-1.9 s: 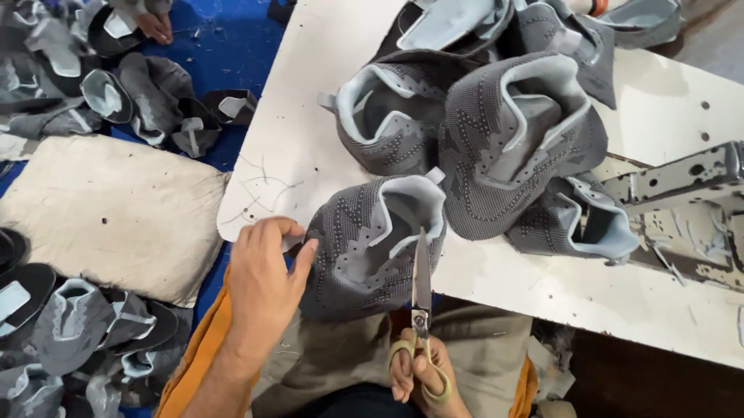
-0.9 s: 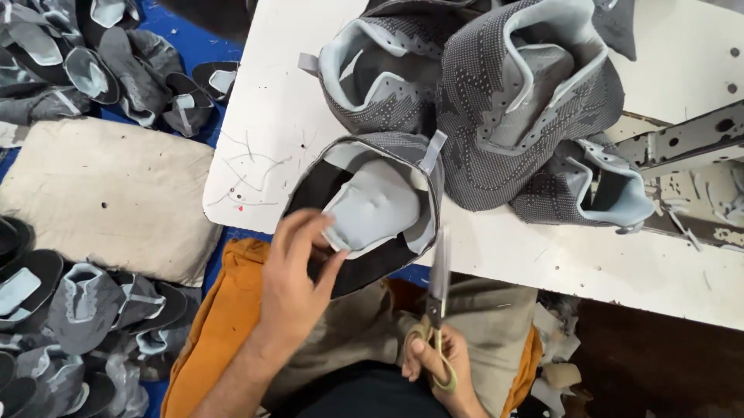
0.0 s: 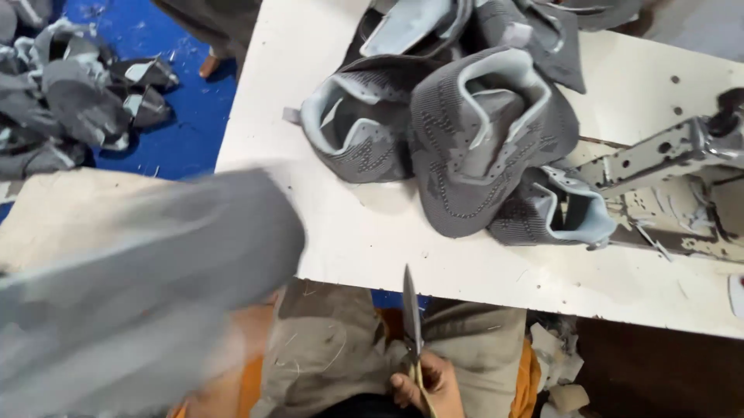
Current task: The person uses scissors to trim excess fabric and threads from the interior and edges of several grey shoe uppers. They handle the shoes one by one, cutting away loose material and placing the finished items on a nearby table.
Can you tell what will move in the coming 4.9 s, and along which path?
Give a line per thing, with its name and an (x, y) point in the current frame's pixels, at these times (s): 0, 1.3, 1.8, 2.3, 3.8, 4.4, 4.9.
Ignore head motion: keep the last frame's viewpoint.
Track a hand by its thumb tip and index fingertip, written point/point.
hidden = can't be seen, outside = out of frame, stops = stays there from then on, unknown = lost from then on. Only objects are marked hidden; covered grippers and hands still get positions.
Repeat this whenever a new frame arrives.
scissors with brass handles: (414, 343) hidden hidden (546, 345) outside (703, 279) (541, 275)
grey knit shoe upper: hidden hidden hidden hidden outside outside (467, 9)
grey knit shoe upper: hidden outside outside outside (610, 106) stops
grey knit shoe upper: hidden hidden hidden hidden (659, 63) (677, 45) (677, 45)
left hand: (269, 278)/(259, 268) (516, 28)/(505, 17) outside outside (651, 112)/(629, 108) (374, 82)/(364, 66) (439, 3)/outside

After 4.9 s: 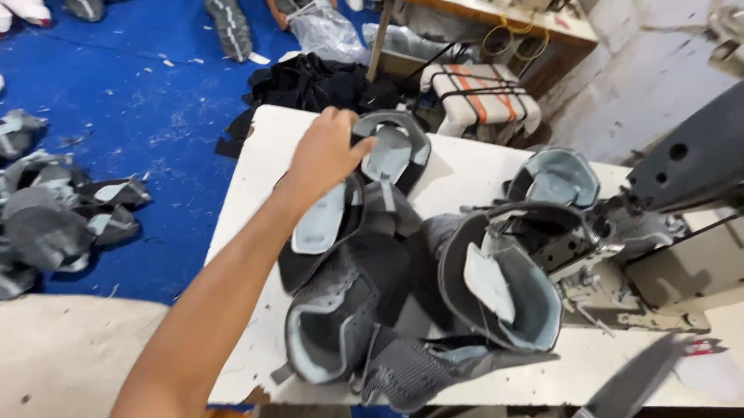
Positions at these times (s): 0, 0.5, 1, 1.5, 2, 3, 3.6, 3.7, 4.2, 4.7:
scissors with brass handles: (492, 373) (369, 384) (343, 412) (361, 290) (292, 329) (368, 376) (374, 364) (368, 372) (367, 385) (353, 404)
grey knit shoe upper: (392, 151) (409, 73) (237, 157) (217, 208) (86, 232) (315, 292) (315, 292) (315, 292) (315, 302) (304, 319)
grey knit shoe upper: (343, 308) (343, 308) (343, 308) (343, 308) (343, 308) hidden (271, 242) (275, 236) stops
left hand: (369, 147)/(347, 126) (367, 54)/(355, 47) (197, 192)/(163, 168) (152, 273)/(129, 263) (57, 335)/outside (283, 338)/(242, 301) (235, 306)/(245, 271) (235, 286)/(246, 249) (285, 369)/(273, 340) (299, 366)/(287, 341)

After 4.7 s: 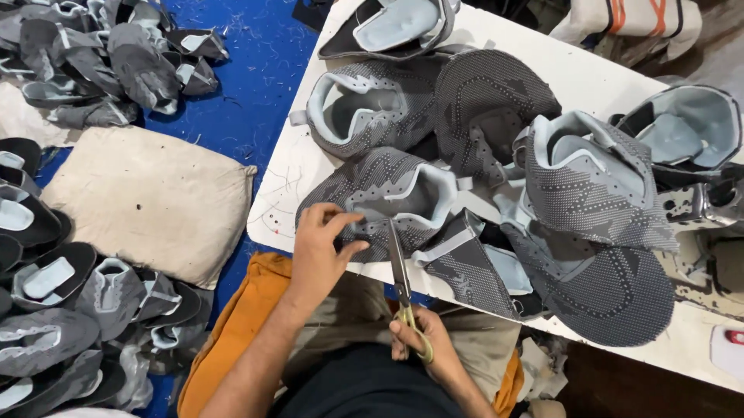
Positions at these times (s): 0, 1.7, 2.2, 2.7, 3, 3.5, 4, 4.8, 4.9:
scissors with brass handles: (402, 293) (400, 286) (406, 289) (431, 302) (401, 298) (403, 295) (394, 294) (390, 289) (395, 295)
grey knit shoe upper: (378, 203) (399, 192) (399, 192) (354, 195) (365, 199) (369, 200) (371, 199) (367, 208) (367, 208)
left hand: (364, 245)/(357, 219) (303, 310)/(290, 178) (369, 224)/(335, 175) (340, 260)/(346, 245) (347, 262)/(338, 235) (354, 230)/(350, 228) (344, 215)/(340, 215) (283, 195)/(281, 198) (210, 193)/(193, 182)
right hand: (394, 324)/(399, 335) (392, 311)/(396, 327) (394, 317)/(394, 322) (404, 324)/(407, 330) (405, 332)/(405, 347) (432, 320)/(400, 328) (427, 309)/(395, 328) (416, 314)/(398, 331) (416, 317)/(408, 341)

